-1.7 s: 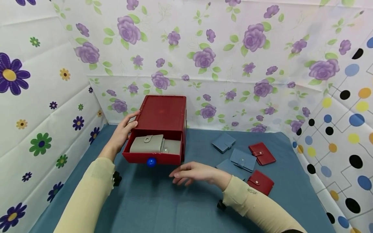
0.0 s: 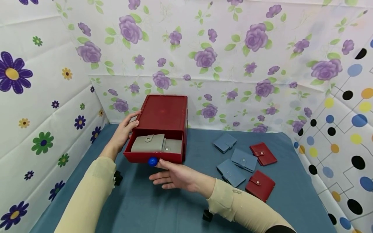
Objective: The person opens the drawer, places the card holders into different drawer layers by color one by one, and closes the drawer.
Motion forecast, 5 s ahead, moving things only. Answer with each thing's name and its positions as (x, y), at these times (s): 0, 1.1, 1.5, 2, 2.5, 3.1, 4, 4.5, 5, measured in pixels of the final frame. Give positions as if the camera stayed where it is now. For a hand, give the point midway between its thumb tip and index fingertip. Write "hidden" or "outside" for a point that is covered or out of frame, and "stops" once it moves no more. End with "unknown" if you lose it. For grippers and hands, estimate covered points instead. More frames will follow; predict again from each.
red drawer with blue knob: (153, 157) (156, 147) (157, 141) (158, 136) stops
right hand: (155, 162) (156, 151) (157, 145) (158, 140) (158, 139) (158, 139) (159, 145) (163, 153) (161, 153)

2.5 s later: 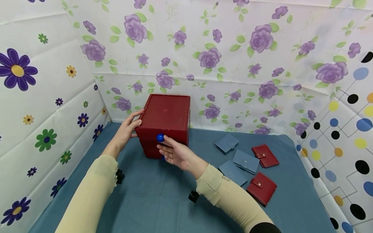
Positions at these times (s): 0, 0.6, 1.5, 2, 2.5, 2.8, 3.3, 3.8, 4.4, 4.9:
right hand: (161, 139) (160, 139) (161, 145) (165, 152) (163, 152) (161, 150) stops

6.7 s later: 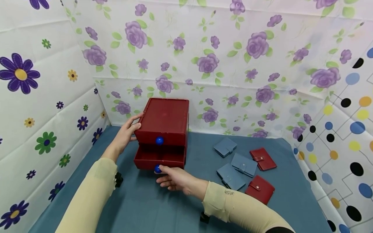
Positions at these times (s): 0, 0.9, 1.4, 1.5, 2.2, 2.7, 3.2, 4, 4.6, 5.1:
right hand: (156, 168) (157, 170) (159, 173) (161, 174) (195, 173) (218, 170) (243, 181) (253, 189) stops

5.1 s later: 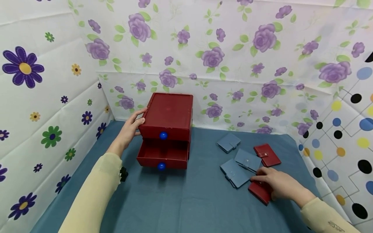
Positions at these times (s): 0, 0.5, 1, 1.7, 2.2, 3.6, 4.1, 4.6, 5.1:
red card holder with snap: (263, 188) (263, 188) (264, 187) (265, 185) (267, 184) (205, 166) (187, 156) (170, 152) (156, 147)
right hand: (257, 186) (258, 187) (259, 188) (260, 186) (261, 184) (196, 166) (182, 155) (167, 151) (155, 146)

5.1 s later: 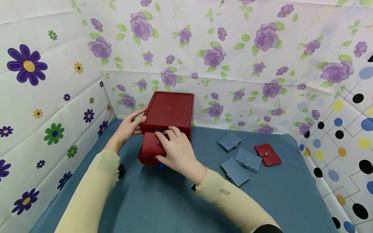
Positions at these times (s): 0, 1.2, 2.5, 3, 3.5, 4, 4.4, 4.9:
red card holder with snap: (156, 144) (152, 148) (153, 154) (155, 153) (158, 152) (164, 153) (171, 152) (172, 152)
right hand: (155, 144) (149, 148) (154, 155) (158, 153) (157, 151) (160, 150) (172, 149) (194, 146)

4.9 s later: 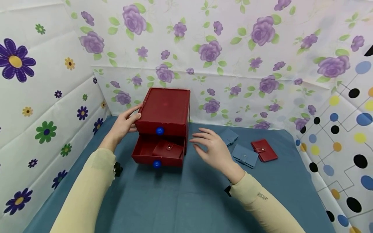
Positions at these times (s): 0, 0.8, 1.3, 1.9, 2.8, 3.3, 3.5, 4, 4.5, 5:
right hand: (190, 143) (219, 144) (250, 141) (262, 146) (257, 150) (258, 150) (257, 150) (258, 151) (258, 152) (260, 143)

